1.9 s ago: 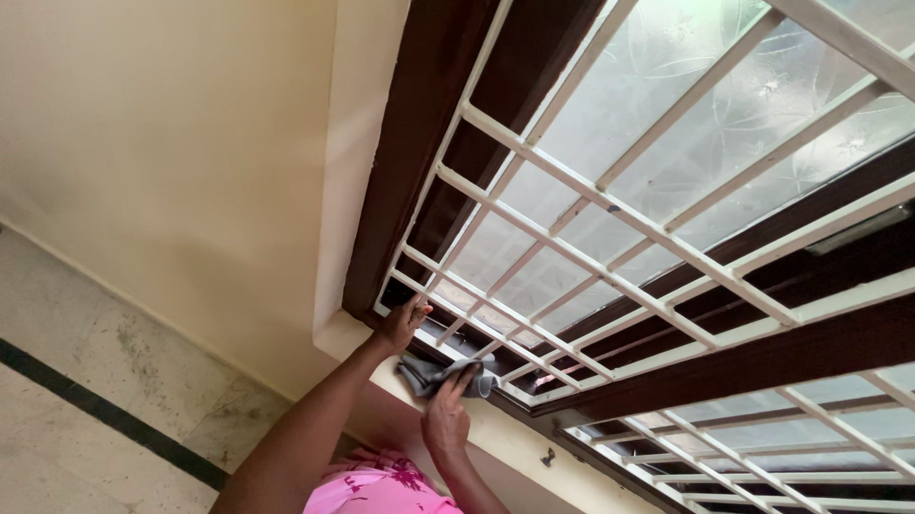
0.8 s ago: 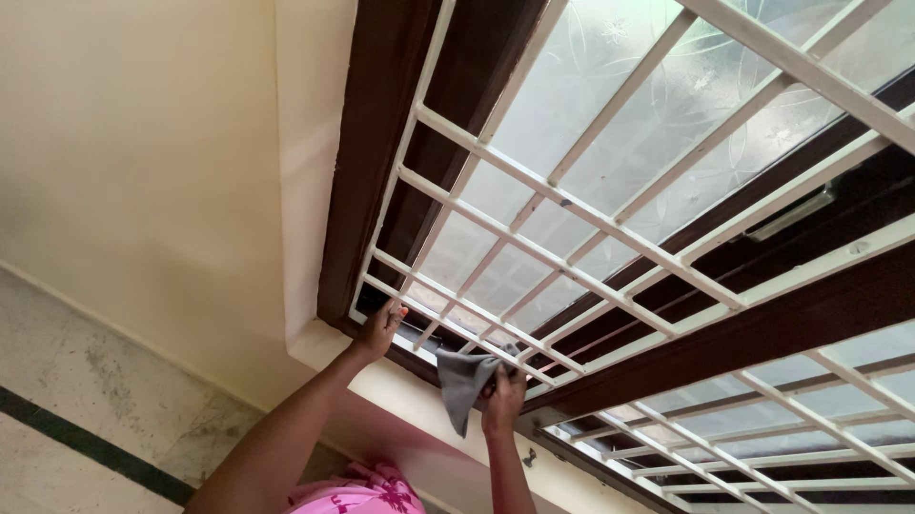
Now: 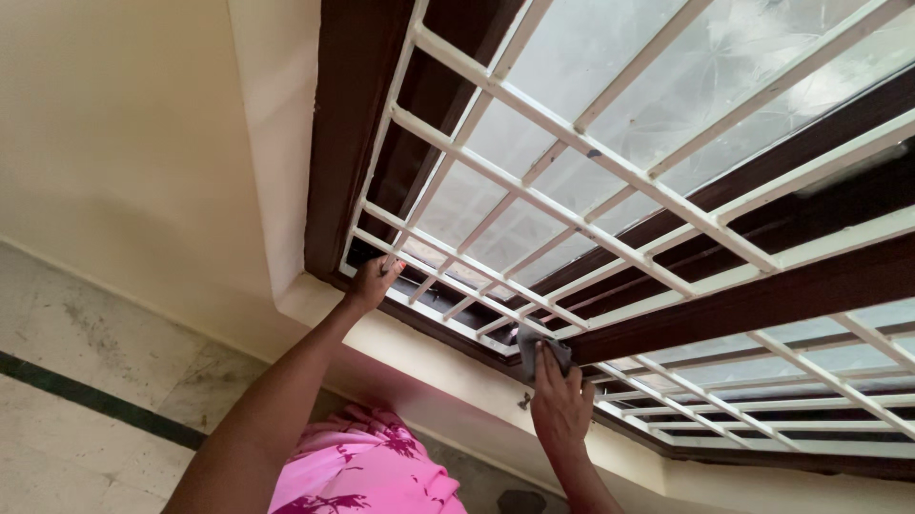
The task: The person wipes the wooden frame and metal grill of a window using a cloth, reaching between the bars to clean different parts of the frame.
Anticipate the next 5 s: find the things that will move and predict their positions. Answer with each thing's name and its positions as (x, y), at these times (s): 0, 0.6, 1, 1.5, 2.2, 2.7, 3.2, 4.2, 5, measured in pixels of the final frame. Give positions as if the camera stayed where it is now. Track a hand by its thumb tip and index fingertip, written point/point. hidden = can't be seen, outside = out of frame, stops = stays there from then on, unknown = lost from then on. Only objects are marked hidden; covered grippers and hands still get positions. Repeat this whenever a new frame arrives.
grey cleaning cloth: (540, 350) (492, 331) (460, 332) (457, 329) (427, 304) (417, 329) (402, 299) (410, 327) (399, 311)
left hand: (402, 264)/(399, 271) (403, 259)/(398, 267) (403, 258)/(401, 265) (408, 264)/(402, 276) (406, 260)/(397, 274) (406, 262)/(401, 274) (406, 263)/(404, 272) (409, 334)/(408, 331) (396, 257)/(391, 248)
right hand: (548, 380)/(545, 344) (487, 340)/(499, 323) (498, 330)/(510, 312) (494, 326)/(497, 314) (460, 296)/(474, 281) (421, 357)/(436, 324) (428, 281)/(429, 269) (426, 351)/(428, 322) (493, 315)/(499, 302)

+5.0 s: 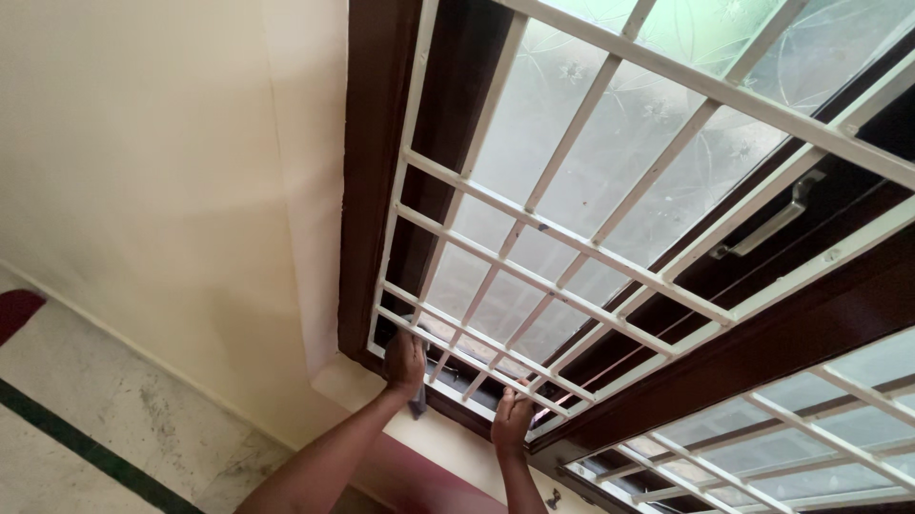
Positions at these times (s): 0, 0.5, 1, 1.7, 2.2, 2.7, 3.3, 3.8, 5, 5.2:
grey cleaning cloth: (419, 385) (403, 376) (367, 332) (376, 337) (370, 338) (373, 341) (386, 358) (396, 384) (387, 362) (376, 358)
left hand: (418, 333)/(413, 325) (404, 365)/(405, 354) (370, 316)/(350, 307) (390, 330)/(360, 327) (383, 315)/(361, 313) (387, 321)/(362, 324) (384, 334)/(350, 351) (396, 355)/(366, 363) (418, 357)/(408, 339) (392, 368)/(394, 342)
right hand: (510, 391)/(516, 378) (506, 393)/(515, 380) (501, 397)/(517, 380) (502, 399)/(518, 382) (503, 397)/(515, 393) (505, 396)/(517, 392) (500, 403)/(514, 400) (504, 399)/(515, 392) stops

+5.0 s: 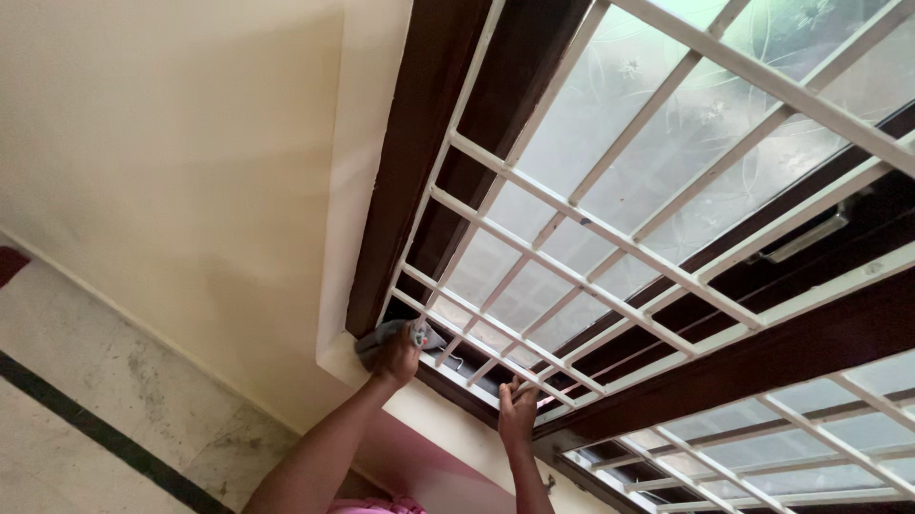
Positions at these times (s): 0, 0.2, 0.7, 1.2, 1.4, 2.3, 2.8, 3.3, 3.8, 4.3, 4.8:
grey cleaning cloth: (393, 340) (383, 335) (401, 365) (410, 364) (427, 344) (406, 374) (464, 366) (460, 368) (439, 364) (381, 340) (400, 330)
left hand: (424, 336)/(415, 318) (398, 346)/(401, 320) (419, 382)/(432, 357) (448, 389)/(451, 349) (461, 366)/(459, 340) (446, 408)/(444, 374) (505, 379)/(494, 343) (495, 362)/(492, 364) (438, 388)/(461, 363) (413, 374)/(412, 339) (425, 340)/(427, 318)

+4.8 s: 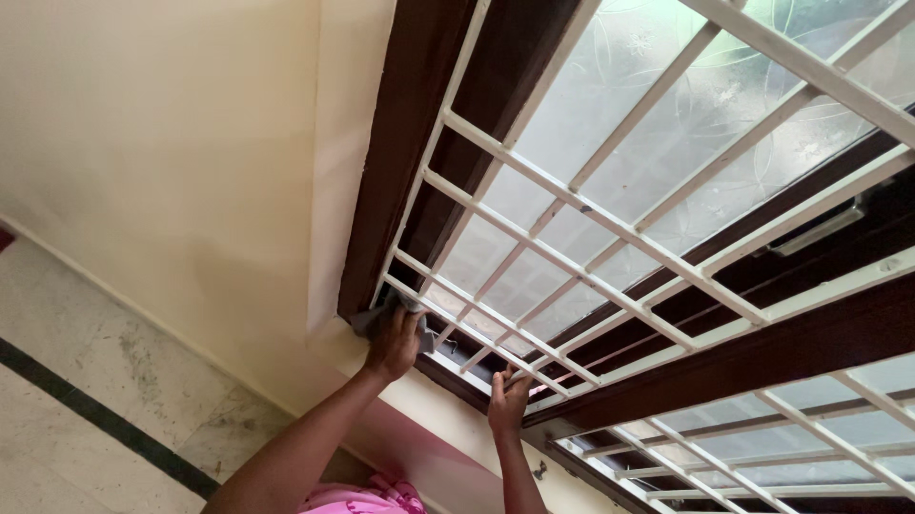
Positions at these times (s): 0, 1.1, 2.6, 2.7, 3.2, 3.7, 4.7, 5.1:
grey cleaning cloth: (390, 321) (373, 313) (391, 320) (377, 321) (376, 291) (384, 293) (392, 354) (385, 322)
left hand: (416, 331)/(418, 310) (367, 333)/(375, 318) (394, 330)/(399, 311) (387, 321)/(382, 302) (393, 297)/(381, 274) (391, 294)/(381, 266) (390, 349)/(375, 329) (385, 332)/(365, 319)

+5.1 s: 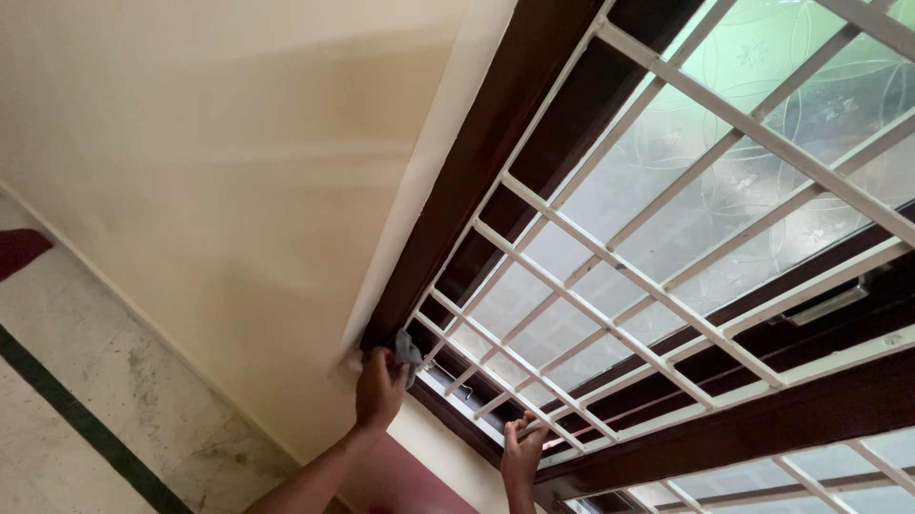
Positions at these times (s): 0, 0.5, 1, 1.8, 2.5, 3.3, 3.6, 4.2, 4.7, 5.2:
grey cleaning cloth: (405, 356) (391, 361) (401, 364) (432, 359) (418, 391) (428, 335) (433, 352) (404, 323) (389, 366) (392, 359)
left hand: (404, 366)/(386, 350) (400, 392)/(405, 361) (420, 384)/(417, 357) (444, 359)/(431, 343) (413, 408)/(421, 376) (452, 345)/(451, 344) (455, 352)/(446, 354) (411, 316)/(387, 306) (383, 351)/(366, 340) (394, 348)/(368, 344)

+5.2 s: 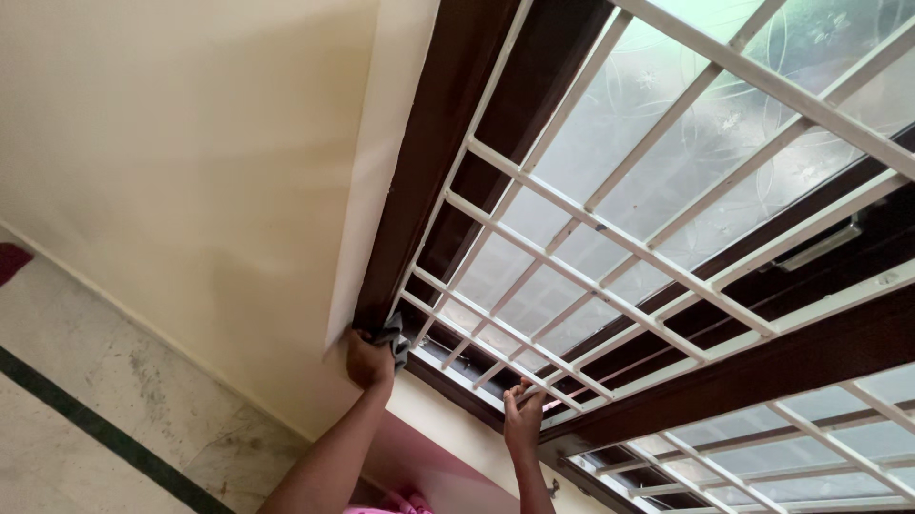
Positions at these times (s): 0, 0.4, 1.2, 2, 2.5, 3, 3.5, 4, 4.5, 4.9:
grey cleaning cloth: (389, 341) (405, 359) (411, 345) (428, 326) (429, 340) (419, 349) (356, 376) (403, 349) (396, 332) (404, 330)
left hand: (389, 330)/(364, 328) (399, 336)/(360, 337) (392, 328)/(371, 326) (432, 320)/(428, 308) (436, 335)/(434, 324) (401, 352)/(409, 337) (338, 368)/(347, 360) (407, 375)/(413, 344) (394, 356)/(403, 324) (399, 306)/(396, 278)

